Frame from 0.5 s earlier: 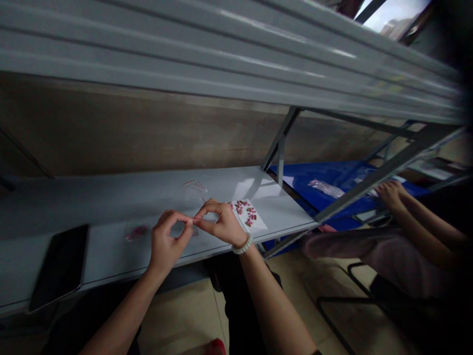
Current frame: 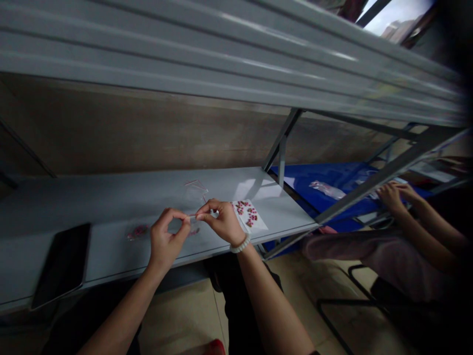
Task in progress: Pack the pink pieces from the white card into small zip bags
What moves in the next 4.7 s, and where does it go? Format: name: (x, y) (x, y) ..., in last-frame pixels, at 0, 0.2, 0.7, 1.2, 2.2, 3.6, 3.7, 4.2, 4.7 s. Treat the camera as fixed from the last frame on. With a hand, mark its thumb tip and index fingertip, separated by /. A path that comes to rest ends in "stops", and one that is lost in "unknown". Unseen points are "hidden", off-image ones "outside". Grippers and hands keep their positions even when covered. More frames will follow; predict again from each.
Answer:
small clear zip bag with red seal: (192, 225) (192, 224) (188, 223) (174, 226) (143, 225) stops
small clear zip bag with red seal: hidden hidden hidden hidden hidden (196, 197) (196, 198) (199, 220) (188, 224)
left hand: (186, 218)/(186, 221) (188, 218)/(188, 215) (181, 216)/(181, 218) (169, 215)/(169, 218) (159, 214)/(158, 213) (193, 218)/(197, 220) (193, 220)/(198, 222) (180, 233)/(189, 231) (187, 231)/(189, 227)
right hand: (193, 215)/(196, 217) (192, 212)/(196, 217) (193, 215)/(197, 217) (181, 219)/(182, 217) (160, 227)/(158, 221) (200, 202)/(199, 197) (200, 204)/(199, 200) (212, 221)/(211, 216) (200, 222)/(200, 221)

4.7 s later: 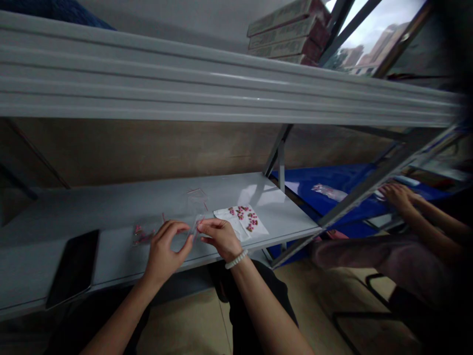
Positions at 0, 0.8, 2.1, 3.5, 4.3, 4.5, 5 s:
small clear zip bag with red seal: (188, 228) (185, 239) (186, 238) (187, 234) (188, 241) (186, 240) (185, 244)
left hand: (187, 234)/(189, 231) (186, 239)/(187, 244) (190, 234)/(186, 245) (185, 233)/(182, 236) (194, 247)/(195, 226) (195, 246)/(194, 224) (195, 247)/(197, 233)
right hand: (198, 226)/(199, 225) (188, 236)/(190, 235) (191, 234)/(192, 231) (195, 226)/(194, 222) (191, 232)/(199, 234) (188, 233)/(190, 230) (187, 242)/(185, 244)

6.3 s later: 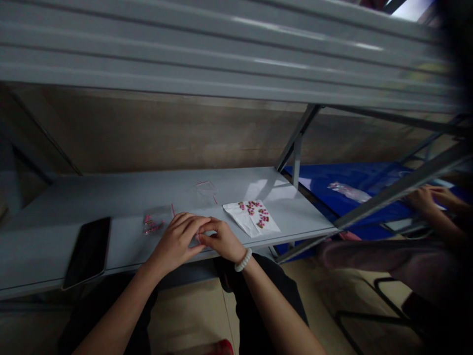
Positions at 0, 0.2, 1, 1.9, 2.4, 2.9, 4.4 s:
small clear zip bag with red seal: (195, 240) (195, 239) (198, 238) (203, 224) (210, 226) stops
left hand: (204, 240)/(211, 222) (204, 240)/(210, 217) (205, 241)/(212, 224) (210, 230)/(212, 213) (218, 231)/(221, 215) (225, 229)/(224, 214) (220, 227)/(219, 212)
right hand: (199, 236)/(195, 238) (202, 234)/(191, 238) (206, 239)/(202, 244) (249, 205)/(248, 206) (245, 207)/(244, 208) (221, 223)/(219, 219) (231, 207)/(229, 205)

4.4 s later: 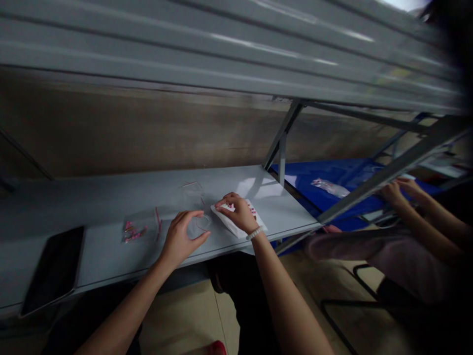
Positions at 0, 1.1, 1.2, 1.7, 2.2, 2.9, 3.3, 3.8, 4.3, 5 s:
right hand: (217, 208)/(216, 206) (233, 205)/(233, 206) (228, 205)/(227, 204) (227, 198)/(223, 197) (232, 206)/(232, 204) (217, 206)/(213, 205) (229, 204)/(232, 204) (208, 221)/(207, 216) (221, 201)/(217, 198) (227, 199)/(225, 199)

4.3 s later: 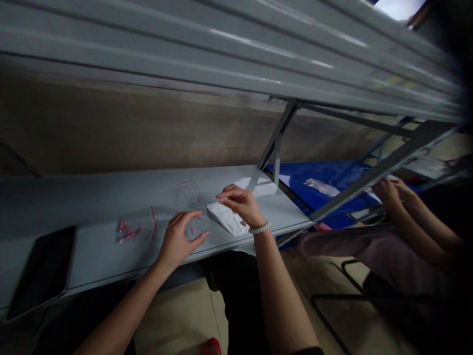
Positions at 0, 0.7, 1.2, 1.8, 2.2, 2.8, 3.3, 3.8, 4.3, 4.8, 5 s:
small clear zip bag with red seal: (195, 228) (195, 229) (192, 227) (180, 220) (180, 221) (192, 231) (190, 234) (185, 243) (184, 251) (185, 250) (174, 258)
left hand: (204, 230)/(202, 215) (203, 231)/(202, 216) (199, 227)/(198, 213) (187, 222)/(183, 204) (194, 225)/(182, 201) (187, 229)/(184, 229) (182, 233)/(177, 237) (184, 238)/(181, 243) (188, 245)/(185, 251) (182, 248)/(177, 255) (173, 244)/(170, 248)
right hand: (218, 200)/(214, 197) (223, 198)/(221, 198) (198, 219)/(199, 218) (189, 223)/(193, 218) (197, 218)/(196, 220) (202, 224)/(206, 224) (203, 227)/(209, 230) (185, 239)/(185, 238) (193, 239)/(191, 242) (197, 237)/(197, 243) (190, 238)/(190, 243)

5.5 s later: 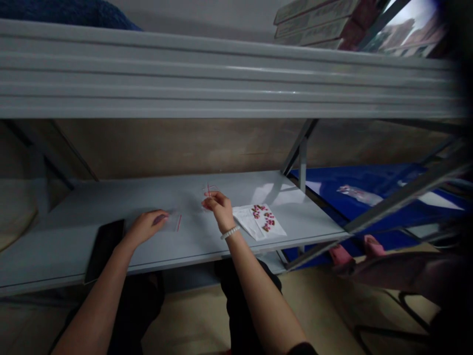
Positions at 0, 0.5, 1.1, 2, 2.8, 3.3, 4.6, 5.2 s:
small clear zip bag with red seal: (208, 198) (171, 207) (173, 218) (170, 221) stops
small clear zip bag with red seal: hidden hidden hidden (206, 214) (224, 227) (219, 233) (219, 231) (219, 236)
left hand: (167, 220)/(169, 217) (156, 221)/(160, 210) (169, 213)/(176, 207) unknown
right hand: (207, 199)/(206, 195) (174, 205)/(177, 197) (201, 211)/(200, 202) (210, 217)/(209, 217) (234, 233)/(230, 234) (224, 234)/(226, 236) (226, 230)/(232, 232) (221, 235)/(233, 228)

